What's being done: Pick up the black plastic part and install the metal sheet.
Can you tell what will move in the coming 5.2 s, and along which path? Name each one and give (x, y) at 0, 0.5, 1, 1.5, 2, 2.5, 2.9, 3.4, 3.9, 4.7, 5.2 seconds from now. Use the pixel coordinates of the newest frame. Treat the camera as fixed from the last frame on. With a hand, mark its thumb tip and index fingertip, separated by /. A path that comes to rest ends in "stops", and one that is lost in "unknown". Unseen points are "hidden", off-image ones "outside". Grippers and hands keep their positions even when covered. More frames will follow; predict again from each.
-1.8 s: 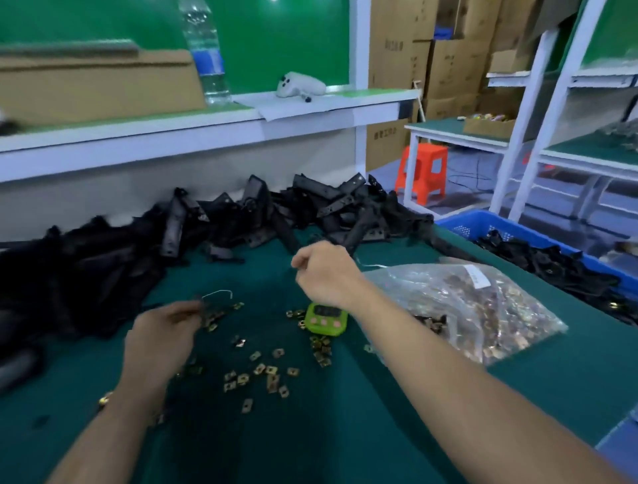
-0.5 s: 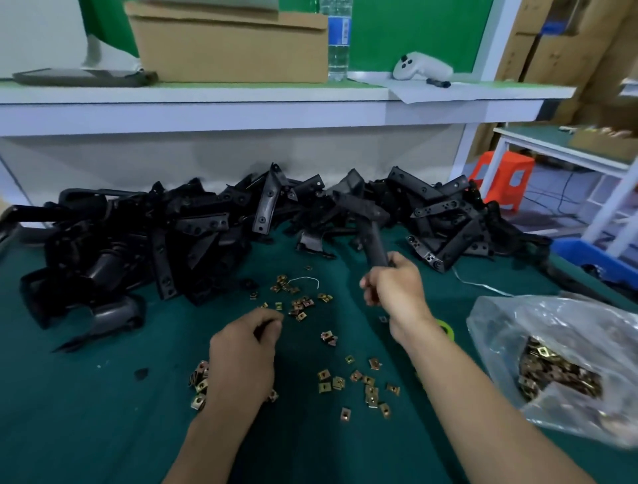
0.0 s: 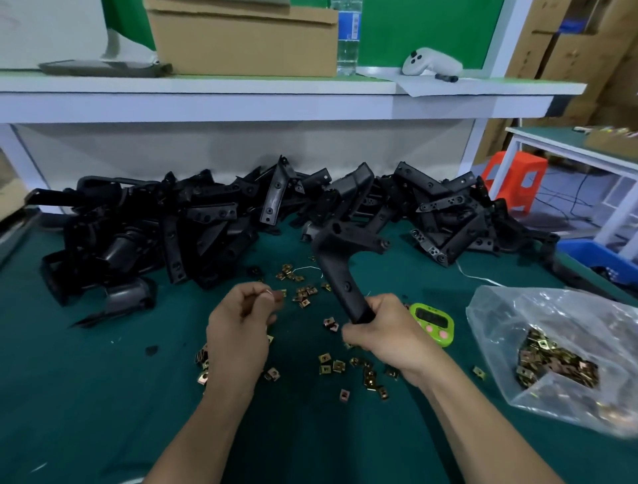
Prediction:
black angled plastic part: (339, 264) (318, 331) (320, 321) (330, 320) (334, 319) (325, 330) (318, 338) (319, 348) (316, 325) (381, 311) (380, 310)
small brass metal clip: (280, 294) (279, 300) (290, 302) (301, 304) (297, 302) (305, 310) (300, 319) hidden hidden (344, 305) (343, 307)
small brass metal clip: (344, 395) (344, 395) (344, 395) (344, 395) (344, 395) (344, 395) (344, 395) (344, 395) (344, 395) (344, 395) (323, 333)
left hand: (264, 295)/(273, 294) (279, 300)/(287, 304) (286, 308)/(286, 303) (296, 310)/(304, 297) (296, 299)/(300, 313) (304, 317)/(306, 305) (299, 317)/(301, 307) (314, 330)/(312, 315) (297, 295)/(299, 301) (352, 405)/(355, 378) (316, 329)/(323, 338)
right hand: (340, 334)/(367, 330) (357, 342)/(344, 325) (340, 335)/(316, 333) (354, 332)/(320, 329) (356, 329)/(330, 331) (348, 332)/(321, 327) (346, 339)/(339, 347) (337, 351)/(343, 355) (350, 322)/(338, 260) (370, 275)/(364, 295) (369, 279)/(362, 297)

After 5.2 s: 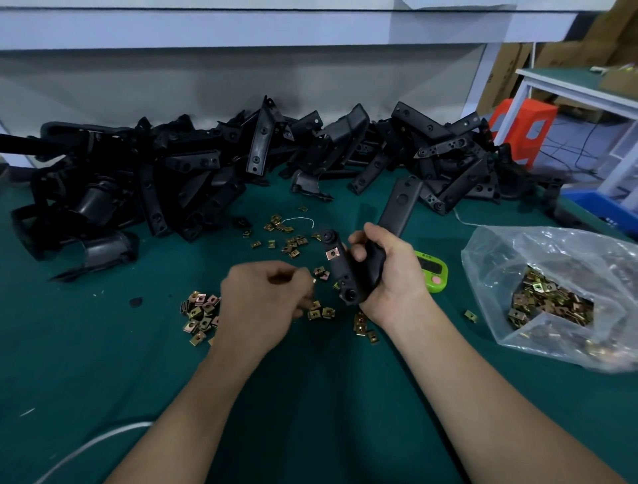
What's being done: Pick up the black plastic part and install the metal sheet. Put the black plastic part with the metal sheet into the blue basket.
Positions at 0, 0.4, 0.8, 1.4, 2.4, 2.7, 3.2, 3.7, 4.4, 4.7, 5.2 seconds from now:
black angled plastic part: (372, 255) (364, 261) (359, 261) (362, 259) (361, 260) (361, 254) outside outside hidden hidden hidden
black angled plastic part: (432, 198) (432, 198) (432, 198) (432, 198) (432, 198) (432, 198) (432, 198) (432, 198) (433, 180) (434, 172) (329, 174)
small brass metal clip: (333, 253) (325, 255) (320, 255) (326, 255) (321, 268) (320, 254) (589, 202) hidden hidden hidden hidden
small brass metal clip: (313, 280) (307, 281) (315, 282) (328, 285) hidden hidden hidden hidden hidden hidden hidden
left hand: (304, 276)/(312, 284) (305, 270)/(309, 274) (302, 280)/(304, 274) (327, 287)/(330, 281) (344, 296)/(344, 301) (343, 276)/(340, 300) (578, 220)/(588, 207) outside (279, 235)/(297, 234) (273, 283)/(265, 261) (259, 267)/(261, 245)
right hand: (361, 224)/(353, 242) (355, 224)/(344, 243) (349, 225)/(336, 242) (353, 222)/(338, 241) (339, 233)/(335, 251) (343, 224)/(330, 236) (594, 263)/(591, 240) outside (462, 201)/(460, 214) (419, 214)/(431, 185) (353, 174)/(331, 165)

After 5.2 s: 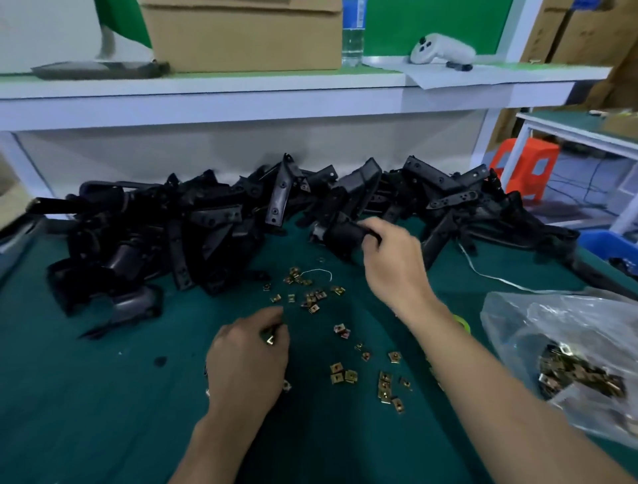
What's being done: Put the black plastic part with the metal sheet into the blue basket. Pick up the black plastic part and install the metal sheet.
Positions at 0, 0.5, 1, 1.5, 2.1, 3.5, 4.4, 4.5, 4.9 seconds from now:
black angled plastic part: (349, 236) (347, 310) (314, 331) (311, 338) (333, 329) (331, 338) (330, 338) (330, 339) (327, 346)
small brass metal clip: (270, 337) (273, 332) (275, 326) (278, 321) (285, 316) (309, 328) (307, 326) (308, 327) (309, 333)
left hand: (280, 326)/(283, 304) (271, 315)/(265, 283) (262, 320)/(262, 299) (274, 323)/(264, 288) (278, 316)/(261, 286) (304, 327)/(304, 318) (302, 325)/(304, 324) (303, 328)/(304, 325) (305, 335)/(298, 313)
right hand: (371, 235)/(350, 227) (359, 277)/(369, 277) (306, 345)/(296, 318) (316, 359)/(307, 306) (347, 330)/(338, 315) (354, 328)/(340, 321) (351, 328)/(338, 322) (348, 329)/(336, 321) (339, 331)/(327, 322)

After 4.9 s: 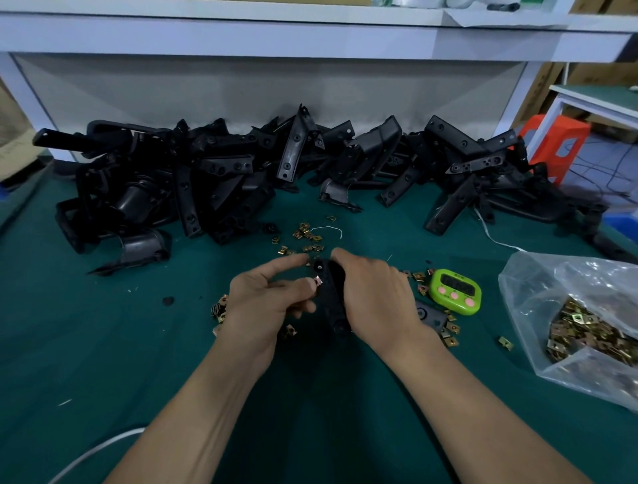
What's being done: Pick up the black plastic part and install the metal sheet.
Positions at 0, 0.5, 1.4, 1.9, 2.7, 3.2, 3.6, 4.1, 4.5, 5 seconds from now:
black angled plastic part: (335, 296) (336, 301) (373, 268) (364, 271) (357, 276) (352, 281) (368, 272) (367, 272) (366, 272) (359, 275)
small brass metal clip: (318, 281) (323, 281) (366, 248) (357, 252) (349, 257) (341, 262) (360, 250) (359, 252) (358, 252) (351, 254)
small brass metal clip: hidden hidden (330, 289) (323, 277) (339, 284) (332, 289) (327, 293) (328, 287) (329, 282) (330, 275)
left hand: (315, 284)/(309, 261) (318, 281)/(318, 255) (318, 282)/(327, 283) (316, 281)/(328, 269) (332, 278)/(333, 286) (340, 291)/(345, 292) (311, 298)/(329, 288) (335, 295)/(336, 284) (317, 286)/(326, 275) (327, 277)/(329, 278)
right hand: (348, 285)/(337, 273) (339, 281)/(338, 276) (402, 273)/(382, 249) (386, 276)/(370, 252) (380, 281)/(365, 260) (373, 280)/(360, 263) (394, 275)/(377, 253) (391, 279)/(370, 249) (389, 280)/(368, 249) (379, 279)/(367, 256)

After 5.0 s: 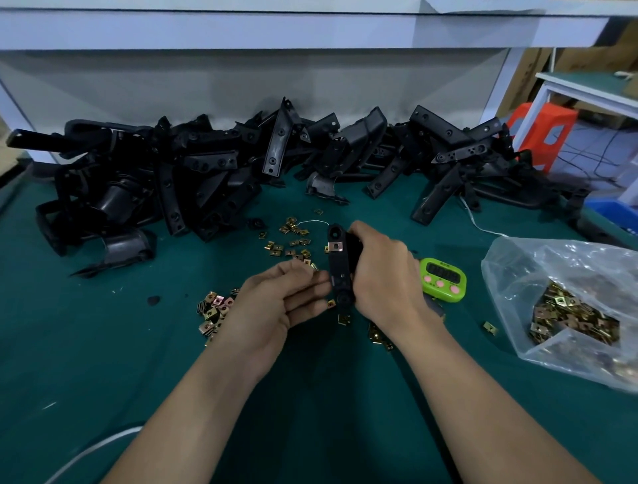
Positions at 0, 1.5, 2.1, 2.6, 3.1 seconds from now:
black angled plastic part: (344, 266) (332, 271) (381, 241) outside outside
small brass metal clip: (336, 247) (321, 258) (351, 222) outside hidden
small brass metal clip: (314, 267) hidden hidden outside hidden
left hand: (311, 270)/(313, 270) (334, 291)/(328, 276) (356, 256)/(351, 228) outside outside
right hand: (364, 270)/(351, 248) (352, 255)/(347, 251) (388, 273)/(383, 228) outside outside

